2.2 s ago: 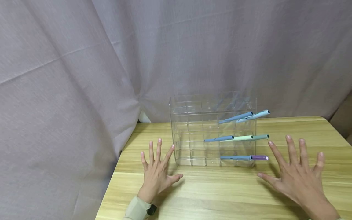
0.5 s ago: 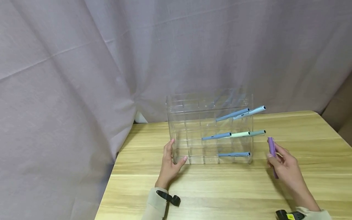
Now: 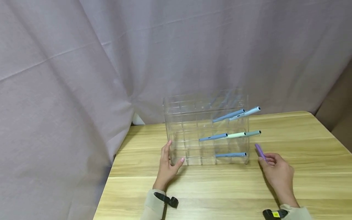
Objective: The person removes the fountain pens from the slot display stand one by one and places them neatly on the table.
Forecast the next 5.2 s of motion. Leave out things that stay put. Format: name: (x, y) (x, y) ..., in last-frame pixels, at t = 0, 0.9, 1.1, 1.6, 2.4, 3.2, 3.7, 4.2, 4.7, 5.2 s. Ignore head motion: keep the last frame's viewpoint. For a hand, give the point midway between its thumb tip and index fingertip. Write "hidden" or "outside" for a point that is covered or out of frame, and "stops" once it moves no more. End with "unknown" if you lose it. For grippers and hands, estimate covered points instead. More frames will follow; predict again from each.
purple fountain pen: (263, 156) hidden hidden (270, 159) stops
dark green fountain pen: (250, 134) (250, 134) (250, 134) (271, 129) (278, 153) (271, 156) (270, 155) (269, 156) (274, 163) (274, 163)
right hand: (267, 156) (266, 144) (259, 137) (283, 122) (284, 152) (277, 153) (275, 152) (273, 152) (270, 145) (246, 134)

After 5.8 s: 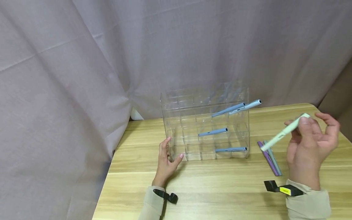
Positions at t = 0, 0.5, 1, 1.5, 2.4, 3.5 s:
light green fountain pen: (285, 132) (287, 148) (276, 145) (275, 147) stops
light blue fountain pen: (245, 108) (245, 108) (245, 108) (245, 108) (245, 108) (256, 105)
right hand: (309, 116) (289, 136) (283, 144) (283, 145) (274, 117) (261, 102)

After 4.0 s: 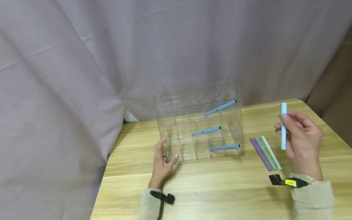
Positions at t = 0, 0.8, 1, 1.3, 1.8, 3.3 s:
light blue fountain pen: hidden (276, 143) (275, 145) (273, 144) (275, 151) (275, 152)

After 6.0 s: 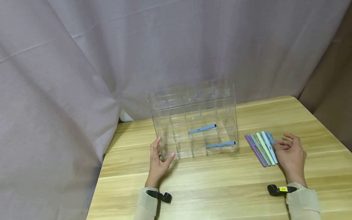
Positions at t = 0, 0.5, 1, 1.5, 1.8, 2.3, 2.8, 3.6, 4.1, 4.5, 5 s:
steel blue fountain pen: (221, 145) (221, 145) (221, 145) (218, 142) (214, 141) (233, 138) (271, 133) (279, 140) (278, 141) (279, 145) (279, 145)
right hand: (285, 137) (286, 137) (252, 142) (227, 137) (222, 137) (237, 130) (275, 131) (285, 136) (285, 137) (289, 134) (243, 125)

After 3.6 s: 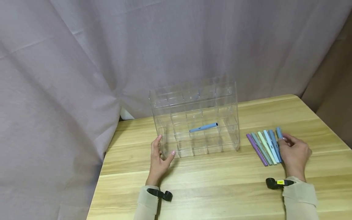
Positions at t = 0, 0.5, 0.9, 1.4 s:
right hand: (287, 135) (287, 136) (291, 133) (245, 124)

